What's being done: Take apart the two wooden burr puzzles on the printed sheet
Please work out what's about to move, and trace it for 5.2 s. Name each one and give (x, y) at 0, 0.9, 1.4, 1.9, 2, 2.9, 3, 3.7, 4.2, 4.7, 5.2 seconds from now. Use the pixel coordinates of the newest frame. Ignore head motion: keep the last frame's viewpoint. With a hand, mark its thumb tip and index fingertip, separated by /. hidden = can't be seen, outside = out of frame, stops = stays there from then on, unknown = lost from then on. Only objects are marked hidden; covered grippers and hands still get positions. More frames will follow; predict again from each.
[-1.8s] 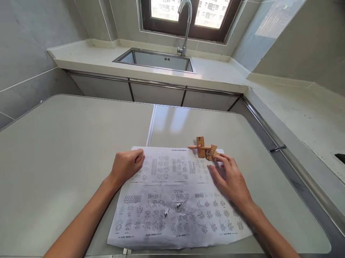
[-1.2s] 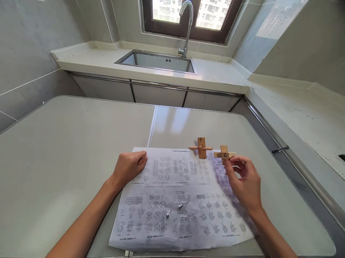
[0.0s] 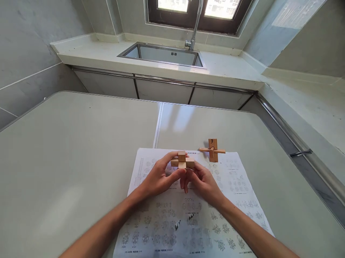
light wooden burr puzzle: (182, 163) (183, 165) (181, 170) (181, 166) (181, 165) (181, 162) (182, 162) (182, 166) (176, 158) (181, 166) (181, 162)
left hand: (185, 169)/(187, 157) (187, 182)/(184, 155) (185, 186)/(187, 160) (189, 181)/(184, 156) (188, 180)/(184, 156) (187, 171)/(185, 155) (184, 168)/(185, 157) (185, 169)/(183, 166) (178, 157)/(177, 157) (185, 168)/(182, 161) (184, 168)/(183, 157)
right hand: (187, 169)/(180, 168) (194, 170)/(189, 165) (186, 179)/(183, 182) (185, 173)/(189, 171) (186, 173)/(189, 169) (188, 171)/(189, 170) (188, 170)/(189, 169) (184, 181)/(185, 158) (177, 183)/(180, 166) (177, 182)/(177, 168) (184, 172)/(182, 175)

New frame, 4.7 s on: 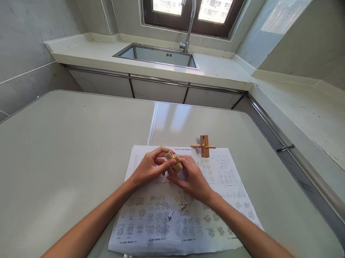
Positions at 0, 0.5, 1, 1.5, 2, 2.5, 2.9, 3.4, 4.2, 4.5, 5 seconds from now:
light wooden burr puzzle: (173, 161) (173, 158) (176, 157) (166, 149) (167, 155) (167, 162) (168, 167) (164, 163) (137, 145) (133, 145) (126, 143)
brown flat-slat burr puzzle: (204, 146) (204, 146) (204, 146) (204, 146) (204, 146) (204, 146) (204, 146) (204, 146) (205, 145) (204, 145) (179, 165)
light notched wooden block: (172, 173) (172, 173) (172, 173) (172, 173) (172, 173) (172, 168) (170, 172) (166, 164) (139, 146) (136, 146) (132, 147)
light notched wooden block: hidden hidden hidden (182, 156) (184, 164) (179, 166) (175, 165) hidden hidden hidden (137, 143)
left hand: (176, 161)/(175, 156) (175, 162)/(176, 153) (178, 165)/(180, 152) (162, 154)/(167, 145) (161, 160)/(171, 154) (175, 171)/(176, 159) (181, 189)/(183, 156) (172, 166)/(173, 159) (143, 146)/(145, 143) (147, 147)/(150, 142) (177, 185)/(182, 152)
right hand: (169, 176)/(169, 162) (176, 166)/(175, 170) (181, 163)/(176, 168) (186, 160)/(190, 169) (184, 167)/(193, 174) (179, 173)/(184, 174) (178, 175)/(175, 164) (184, 163)/(181, 164) (205, 144)/(195, 147) (204, 144)/(198, 148) (187, 172)/(196, 184)

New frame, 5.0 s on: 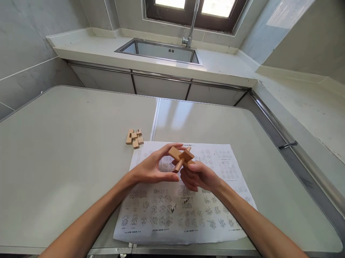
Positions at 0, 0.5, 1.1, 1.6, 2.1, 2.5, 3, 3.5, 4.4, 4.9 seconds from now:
left hand: (180, 177)/(185, 146) (181, 177)/(180, 146) (183, 177)/(180, 148) (182, 177)/(181, 146) (182, 174)/(182, 146) (182, 172)/(177, 161) (182, 174)/(176, 160) (180, 166)/(174, 163) (179, 165)/(176, 159) (182, 170)/(182, 165)
right hand: (189, 165)/(198, 177) (188, 155)/(187, 169) (189, 153)/(181, 161) (185, 155)/(185, 157) (185, 153)/(184, 157) (185, 155)/(184, 159) (184, 157)/(182, 158) (187, 157)/(182, 160) (187, 158)/(178, 154) (191, 157)/(177, 150)

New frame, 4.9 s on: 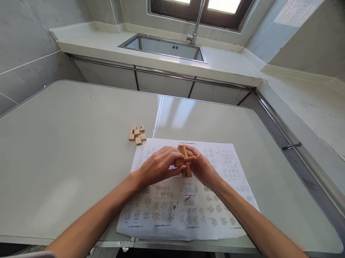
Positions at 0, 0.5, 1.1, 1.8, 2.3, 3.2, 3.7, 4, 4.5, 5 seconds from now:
brown flat-slat burr puzzle: (185, 161) (186, 161) (190, 159) (179, 155) (176, 159) (181, 159) stops
left hand: (185, 167)/(185, 162) (185, 168)/(189, 163) (183, 162)/(188, 158) (175, 150)/(176, 153) (180, 151)/(177, 149) (187, 167)/(182, 152) (183, 160)/(184, 142) (183, 161)/(184, 142) (185, 177)/(185, 142) (185, 177)/(184, 142)
right hand: (195, 154)/(180, 147) (193, 156)/(182, 150) (189, 155)/(186, 152) (183, 159)/(179, 157) (185, 155)/(183, 154) (188, 153)/(186, 155) (189, 154)/(188, 153) (187, 155)/(186, 154) (188, 154)/(186, 154) (190, 153)/(188, 156)

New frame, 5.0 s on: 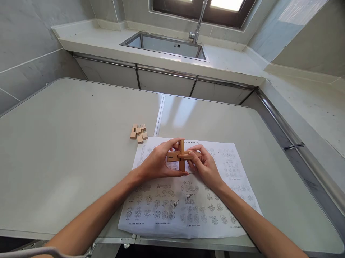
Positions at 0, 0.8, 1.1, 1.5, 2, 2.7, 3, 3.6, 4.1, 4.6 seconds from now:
brown flat-slat burr puzzle: (181, 156) (182, 155) (182, 157) (185, 152) (188, 146) (197, 144) (205, 149) (203, 153) (191, 154) (187, 155)
brown notched wooden slat: hidden hidden hidden hidden (189, 154) (197, 165) (182, 155) (176, 151) (179, 153) (179, 153)
brown slotted wooden slat: (174, 156) (174, 155) (174, 158) (177, 149) (183, 140) (192, 139) (198, 150) (196, 157) (187, 155) (186, 155)
left hand: (186, 176)/(186, 141) (189, 179)/(185, 141) (188, 180)/(186, 143) (190, 174)/(183, 143) (189, 161)/(180, 159) (191, 167)/(186, 166) (182, 151)/(181, 153) (173, 146)/(171, 147) (175, 146)/(174, 147) (181, 151)/(177, 158)
right hand: (191, 152)/(189, 154) (191, 152)/(190, 154) (189, 153)/(188, 157) (192, 150)/(188, 156) (193, 150)/(191, 159) (200, 144)/(196, 144) (205, 142)/(207, 150) (201, 144)/(194, 146) (201, 144)/(186, 151) (196, 152)/(183, 151)

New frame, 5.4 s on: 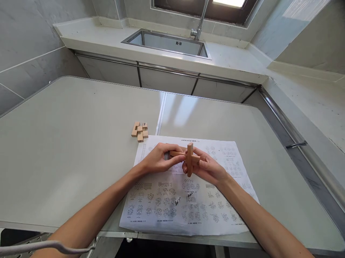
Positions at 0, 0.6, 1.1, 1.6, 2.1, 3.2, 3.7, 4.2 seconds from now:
brown flat-slat burr puzzle: (190, 159) (194, 159) (196, 159) (197, 156) (198, 154) (190, 145) (186, 147) (185, 153)
brown notched wooden slat: (178, 151) (178, 151) (178, 151) (178, 151) (178, 151) (178, 151) (178, 151) (182, 162)
brown slotted wooden slat: (184, 157) (184, 156) (184, 155) (183, 155) (183, 154) (180, 157) (182, 158) (183, 168)
left hand: (187, 158)/(188, 160) (186, 156)/(186, 158) (186, 156)/(187, 158) (186, 155)/(181, 159) (185, 153)/(183, 157) (183, 157)/(175, 158) (182, 156)/(177, 154) (183, 167)/(179, 166)
right hand: (201, 163)/(184, 152) (198, 161)/(190, 153) (199, 159)/(192, 153) (198, 154)/(190, 151) (198, 154)/(192, 150) (197, 145)/(190, 140) (193, 148)/(185, 144) (189, 152)/(182, 147)

